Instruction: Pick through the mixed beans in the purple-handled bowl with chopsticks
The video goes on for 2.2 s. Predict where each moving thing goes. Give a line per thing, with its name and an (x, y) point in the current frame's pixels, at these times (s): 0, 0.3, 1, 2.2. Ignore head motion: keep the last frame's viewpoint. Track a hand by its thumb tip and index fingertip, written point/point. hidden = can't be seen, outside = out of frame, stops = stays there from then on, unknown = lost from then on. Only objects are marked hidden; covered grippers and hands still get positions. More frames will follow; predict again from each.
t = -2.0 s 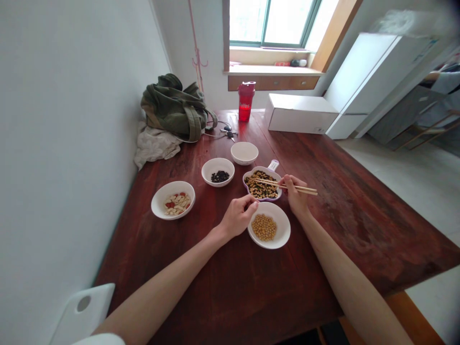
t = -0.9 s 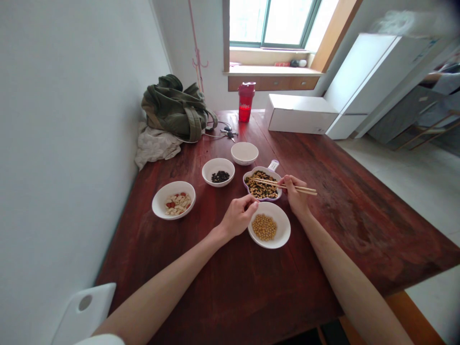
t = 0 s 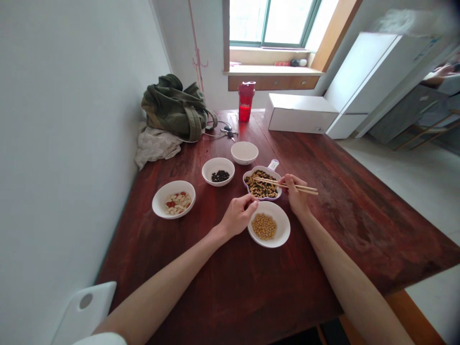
pair of wooden chopsticks: (286, 186) (289, 185) (288, 188) (296, 186)
right hand: (287, 175)/(279, 185) (297, 174)/(282, 185) (296, 177)/(282, 188) (304, 170)/(299, 188)

